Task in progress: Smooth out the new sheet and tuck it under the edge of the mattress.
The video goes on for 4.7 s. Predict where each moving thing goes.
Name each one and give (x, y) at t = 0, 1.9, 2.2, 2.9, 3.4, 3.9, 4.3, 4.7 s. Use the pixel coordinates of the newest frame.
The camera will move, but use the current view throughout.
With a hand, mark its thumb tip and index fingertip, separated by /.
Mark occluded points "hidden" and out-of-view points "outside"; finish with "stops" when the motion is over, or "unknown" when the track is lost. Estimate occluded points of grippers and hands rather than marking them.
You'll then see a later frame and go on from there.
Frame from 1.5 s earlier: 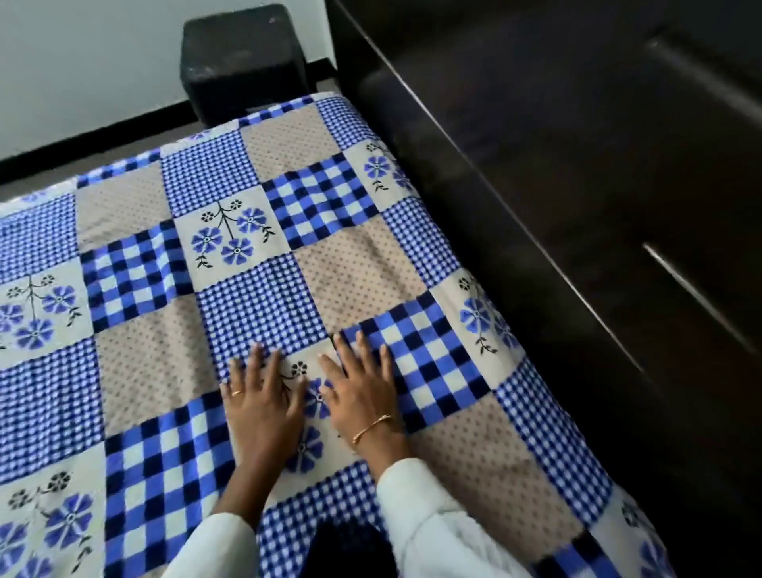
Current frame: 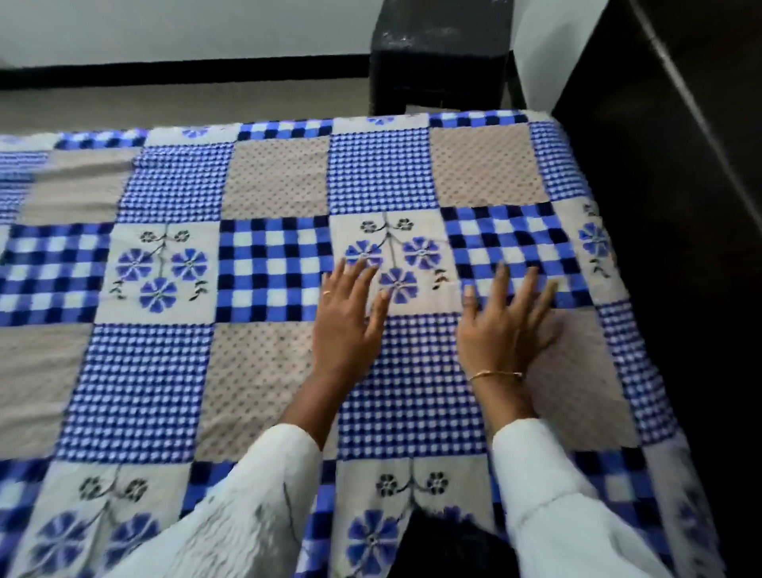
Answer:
blue patchwork bed sheet: (321, 346) (95, 287) (103, 327) (17, 389) (14, 461) (26, 512) (45, 529) outside
left hand: (390, 289)/(375, 268) (158, 265)/(142, 241) (71, 283)/(71, 261) outside outside outside outside outside
right hand: (468, 290)/(495, 273) (79, 181)/(130, 179) (113, 276)/(157, 262) outside/(16, 379) outside outside outside outside

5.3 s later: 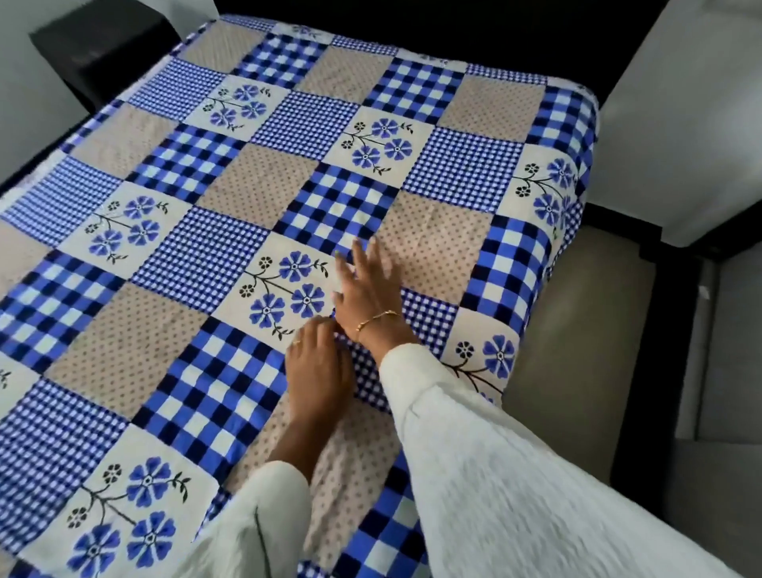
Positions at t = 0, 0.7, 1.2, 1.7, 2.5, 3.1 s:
blue patchwork bed sheet: (256, 262) (318, 234) (238, 300) (114, 465) outside outside
left hand: (340, 342)/(337, 332) (460, 256)/(454, 241) (420, 362)/(412, 340) outside outside outside
right hand: (335, 285)/(337, 247) (472, 231)/(511, 193) (465, 265)/(513, 238) outside outside outside

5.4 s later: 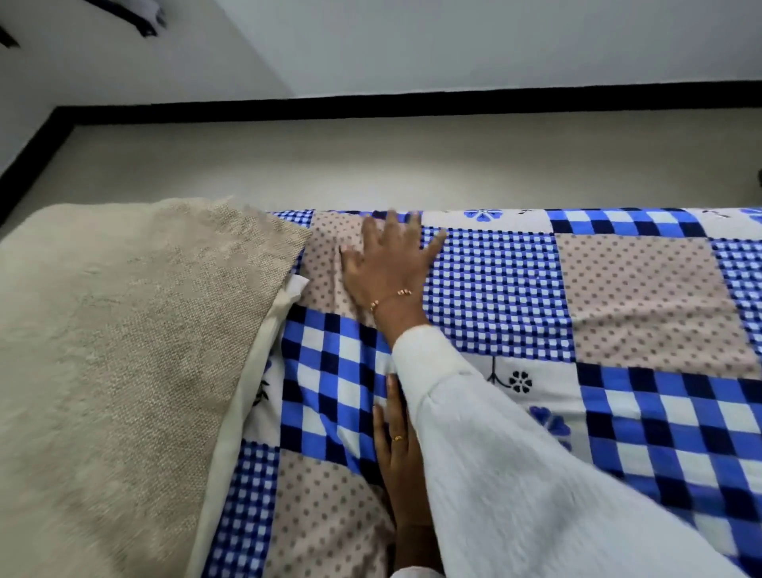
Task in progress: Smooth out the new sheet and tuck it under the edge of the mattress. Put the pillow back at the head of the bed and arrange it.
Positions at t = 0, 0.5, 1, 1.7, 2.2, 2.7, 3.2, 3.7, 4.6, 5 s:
blue patchwork bed sheet: (524, 369) (513, 441) outside hidden hidden hidden hidden hidden hidden hidden
right hand: (349, 245)/(371, 212) (377, 299)/(388, 256) (418, 429)/(427, 382) outside outside unknown

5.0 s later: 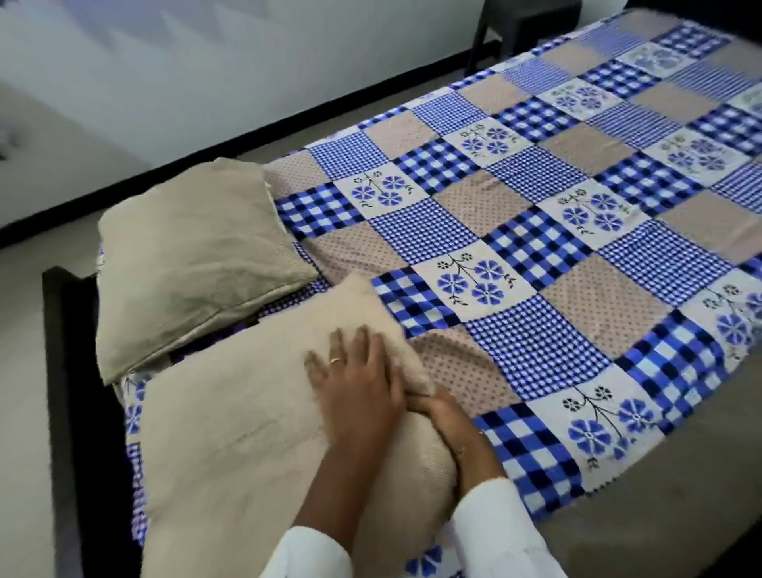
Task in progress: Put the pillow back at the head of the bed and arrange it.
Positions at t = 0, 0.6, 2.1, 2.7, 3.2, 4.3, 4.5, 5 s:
blue patchwork bed sheet: (512, 238) (512, 238) (363, 292) (382, 294) (366, 333) (379, 354) (377, 351) (375, 343)
beige pillow with center seam: (286, 435) (611, 236) (573, 269) stops
left hand: (392, 370)/(374, 360) (481, 352)/(467, 342) (301, 353)/(292, 326) (270, 382)/(234, 367) (176, 424)/(157, 427) (266, 416)/(274, 407) (333, 523)/(354, 477) (400, 553)/(419, 497)
right hand: (387, 395)/(384, 377) (607, 280)/(595, 309) (386, 259)/(395, 246) (325, 309)/(334, 292) (241, 382)/(256, 358) (308, 432)/(330, 413) (357, 499)/(403, 492) (435, 493)/(492, 512)

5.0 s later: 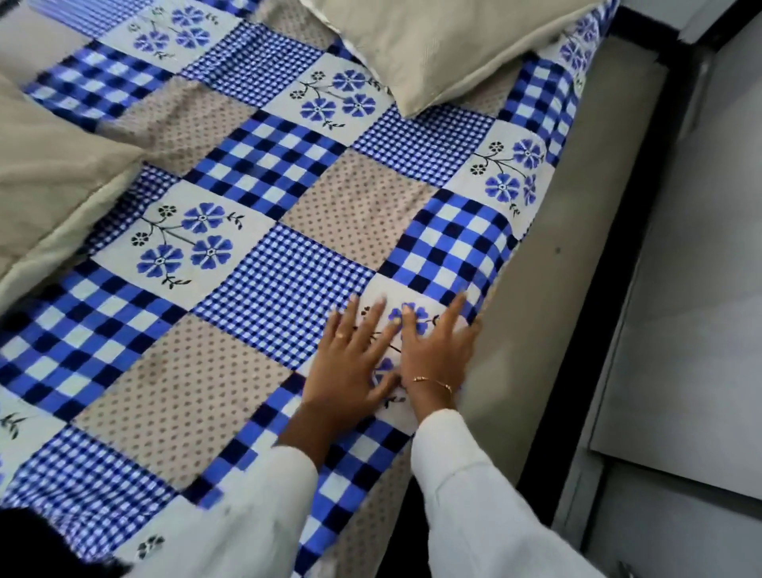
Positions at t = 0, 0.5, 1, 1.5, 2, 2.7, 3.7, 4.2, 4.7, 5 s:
blue patchwork bed sheet: (274, 214) (275, 202) (273, 179) (273, 179) (273, 179) (273, 179) (273, 179) (273, 179) (166, 212) (163, 212)
beige pillow with center seam: (446, 30) (446, 30) outside outside (293, 329) (263, 370) (230, 343) stops
plain beige pillow: (42, 185) (42, 185) (42, 185) (42, 185) (42, 185) (42, 185) (42, 185) (40, 124) (239, 27) (239, 27)
left hand: (399, 367)/(392, 318) (448, 280)/(429, 234) (399, 204)/(387, 195) (285, 356)/(253, 351) (55, 449)/(147, 412) (132, 542)/(115, 533) outside/(21, 277) outside outside outside
right hand: (405, 302)/(459, 292) (499, 293)/(493, 301) (432, 91)/(431, 123) (396, 59)/(387, 63) (219, 566)/(221, 516) (338, 569)/outside (30, 210)/(76, 228) outside (92, 119)/(103, 110) outside

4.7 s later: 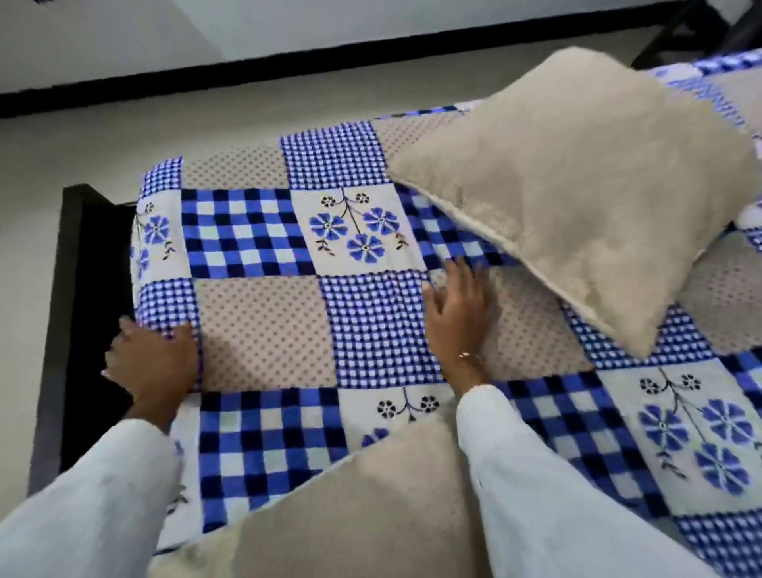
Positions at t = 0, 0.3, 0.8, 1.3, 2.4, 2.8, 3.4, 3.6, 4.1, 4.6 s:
blue patchwork bed sheet: (405, 328) (404, 330) (375, 298) (334, 252) outside stops
beige pillow with center seam: (357, 524) (357, 524) (357, 524) (357, 524) (357, 524) (357, 524) outside outside (632, 552) outside
plain beige pillow: (595, 185) (595, 185) (595, 185) (595, 185) (474, 174) (276, 274) (200, 434) (200, 434) (200, 434) hidden
left hand: (185, 326)/(138, 338) (154, 347)/(145, 355) (193, 274)/(141, 270) (199, 273)/(141, 273) (315, 261)/(300, 247) (204, 430)/(215, 436) outside outside unknown
right hand: (437, 277)/(448, 261) (259, 322)/(254, 285) (290, 233)/(304, 202) (207, 191)/(222, 162) (422, 199)/(413, 193) (268, 410)/(272, 398) outside outside unknown

